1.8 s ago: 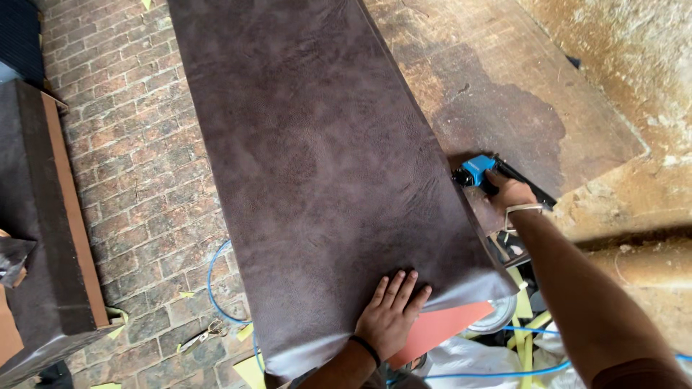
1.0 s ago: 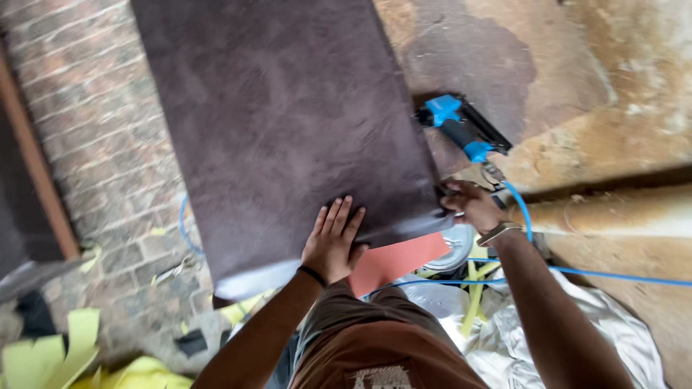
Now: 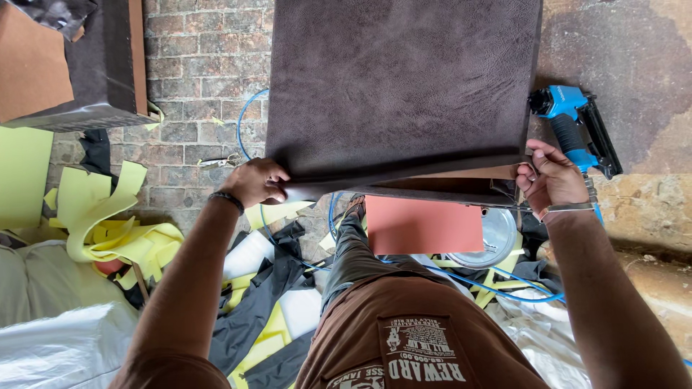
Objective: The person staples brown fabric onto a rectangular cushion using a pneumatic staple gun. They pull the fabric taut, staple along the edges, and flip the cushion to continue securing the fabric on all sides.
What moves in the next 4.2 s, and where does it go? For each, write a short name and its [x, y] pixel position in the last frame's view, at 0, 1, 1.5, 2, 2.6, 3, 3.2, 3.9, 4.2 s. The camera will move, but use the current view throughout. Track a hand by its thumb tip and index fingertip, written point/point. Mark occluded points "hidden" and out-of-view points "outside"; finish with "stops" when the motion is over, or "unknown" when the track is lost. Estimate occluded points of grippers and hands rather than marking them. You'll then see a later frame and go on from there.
blue pneumatic staple gun: [573, 128] [573, 128] [573, 128] [573, 128] [573, 128] [573, 128] [573, 128] [592, 151] [630, 150]
brown leather-look fabric: [402, 81] [415, 77] [419, 79] [425, 76] [428, 72] [432, 72] [435, 67] [436, 46] [440, 47]
left hand: [284, 199]/[286, 181] [432, 191]/[444, 173] [476, 212]/[483, 192] [488, 202]/[487, 203] [492, 214]/[498, 204] [488, 215]/[493, 212] [484, 220]/[492, 211] [479, 215]/[498, 198] [477, 221]/[501, 197]
right hand: [538, 151]/[533, 144] [519, 202]/[521, 193] [518, 215]/[524, 209] [515, 211]/[516, 203] [512, 219]/[516, 221] [515, 217]/[516, 219] [517, 214]/[520, 224] [548, 174]/[592, 150] [584, 171]/[613, 169]

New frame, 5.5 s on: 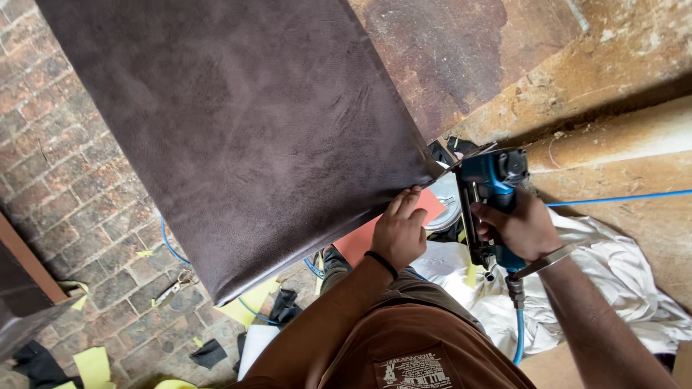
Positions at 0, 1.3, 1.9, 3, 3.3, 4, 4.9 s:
blue pneumatic staple gun: [493, 205] [491, 249] [478, 237] [362, 192] [312, 87] [104, 106] [94, 99]
brown leather-look fabric: [243, 119] [247, 90] [240, 116] [261, 104] [239, 48] [165, 6] outside
left hand: [419, 224]/[418, 215] [417, 205]/[419, 203] [418, 162]/[428, 157] [257, 279]/[257, 278] [268, 229]/[265, 233] [209, 180]/[202, 178] [206, 174]/[201, 171]
right hand: [476, 209]/[483, 210] [461, 244]/[451, 246] [454, 228]/[446, 231] [369, 185]/[377, 185] [346, 98]/[357, 89] [165, 96]/[134, 108] [217, 145]/[186, 137]

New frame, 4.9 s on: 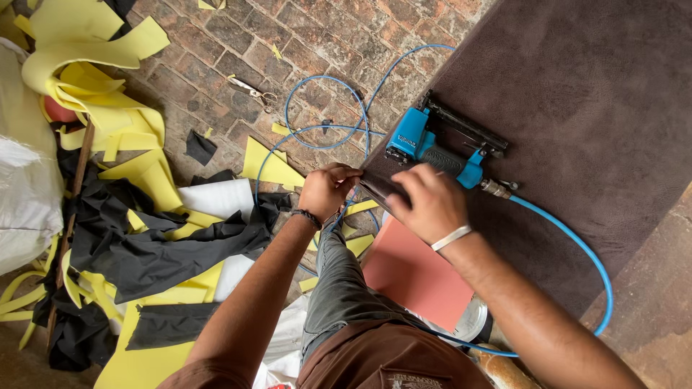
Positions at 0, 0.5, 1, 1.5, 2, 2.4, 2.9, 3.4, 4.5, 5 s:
blue pneumatic staple gun: [443, 144] [443, 144] [443, 144] [443, 144] [443, 144] [443, 144] [443, 144] [443, 144] [443, 144] [451, 116]
brown leather-look fabric: [562, 130] [551, 132] [557, 122] [566, 124] [566, 124] [564, 124] [563, 128] [562, 121] [574, 104] [573, 114]
left hand: [356, 180]/[359, 172] [366, 183]/[360, 171] [361, 175]/[361, 168] [363, 174]/[368, 166] [369, 182]/[364, 177] [382, 196]/[380, 192] [373, 181]/[373, 171] [376, 180]/[372, 172] [390, 167]/[382, 179] [395, 166]/[384, 172]
right hand: [392, 201]/[398, 169] [383, 178]/[384, 177] [383, 179]/[384, 174] [388, 173]/[385, 168] [385, 173]/[381, 166] [388, 169]/[384, 167] [384, 173]/[382, 171] [383, 174]/[381, 171] [429, 152]/[426, 147] [475, 132]/[458, 109]

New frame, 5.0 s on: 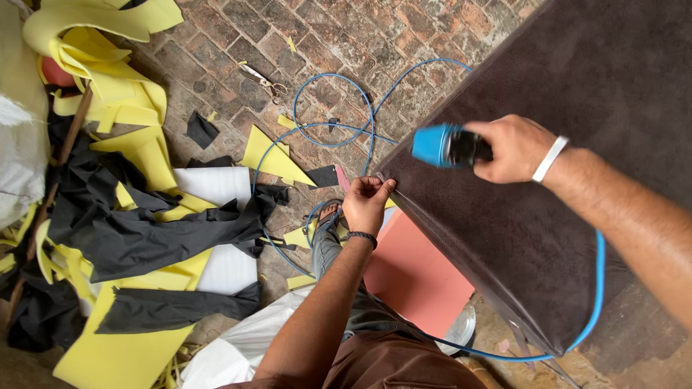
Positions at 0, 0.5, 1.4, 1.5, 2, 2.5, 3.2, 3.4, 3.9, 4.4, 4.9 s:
blue pneumatic staple gun: [460, 146] [396, 155] [390, 130] [394, 133] [397, 138] [401, 142] [407, 150] [406, 154] [411, 158] [511, 147] [527, 373]
brown leather-look fabric: [578, 157] [563, 146] [562, 136] [561, 136] [552, 134] [553, 139] [557, 141] [559, 143] [559, 148] [610, 164] [492, 137]
left hand: [391, 181]/[378, 185] [395, 184]/[383, 184] [401, 175]/[386, 177] [400, 173]/[383, 178] [414, 185]/[402, 195] [418, 183]/[415, 201] [420, 190]/[415, 207] [417, 191]/[413, 207] [414, 194]/[412, 207] [438, 190]/[423, 191] [436, 269]/[455, 258]
right hand: [478, 160]/[464, 134] [444, 166]/[421, 154] [446, 153]/[422, 140] [451, 151]/[426, 140] [455, 157]/[425, 144] [458, 159]/[424, 146] [461, 166]/[432, 153] [455, 169]/[427, 156] [461, 174]/[436, 163] [509, 213]/[513, 178] [483, 365]/[488, 363]

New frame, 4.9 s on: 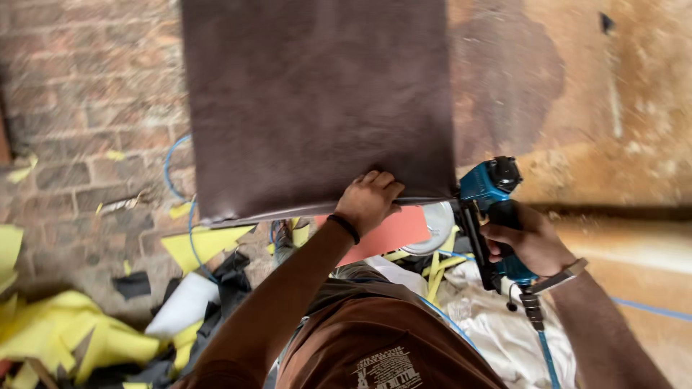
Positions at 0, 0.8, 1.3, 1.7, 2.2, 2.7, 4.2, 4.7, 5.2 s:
blue pneumatic staple gun: [495, 224] [477, 262] [462, 267] [453, 264] [455, 263] [455, 258] [429, 238] [425, 235] [415, 230]
brown leather-look fabric: [322, 97] [328, 92] [344, 84] [346, 85] [346, 88] [347, 87] [360, 93] [370, 95] [371, 97]
left hand: [399, 209]/[399, 189] [402, 241]/[405, 235] [401, 255]/[421, 231] [399, 246]/[417, 229] [382, 218]/[380, 214] [381, 220]/[377, 216] [380, 232]/[399, 209] [355, 230]/[373, 201] [361, 234]/[377, 195]
right hand: [486, 229]/[489, 223] [461, 265]/[465, 271] [445, 269]/[447, 274] [434, 266]/[438, 276] [435, 263]/[440, 276] [434, 259]/[439, 269] [416, 244]/[422, 256] [410, 242]/[417, 250] [396, 238]/[403, 248]

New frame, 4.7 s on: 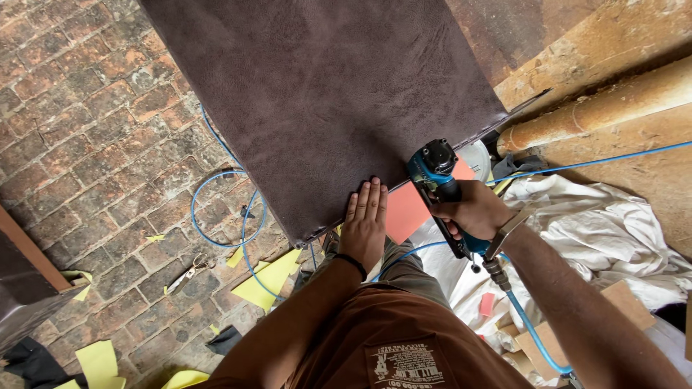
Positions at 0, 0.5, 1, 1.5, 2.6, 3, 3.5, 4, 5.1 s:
blue pneumatic staple gun: [446, 198] [433, 199] [413, 215] [394, 233] [392, 227] [386, 237] [389, 245] [393, 261] [378, 267]
brown leather-look fabric: [330, 95] [331, 96] [352, 98] [353, 109] [357, 95] [369, 96] [385, 105] [394, 115] [406, 117]
left hand: [380, 222]/[382, 189] [386, 223]/[383, 182] [368, 244]/[346, 204] [359, 249]/[342, 207] [342, 248]/[334, 211] [336, 244]/[335, 209] [327, 243]/[335, 209] [326, 237]/[339, 212] [322, 238]/[342, 216]
right hand: [435, 210]/[445, 215] [420, 214]/[431, 220] [401, 232]/[412, 235] [384, 248]/[394, 252] [378, 245]/[386, 245] [376, 250]/[386, 252] [380, 261]/[389, 264] [385, 281]/[388, 277] [376, 297]/[385, 288]

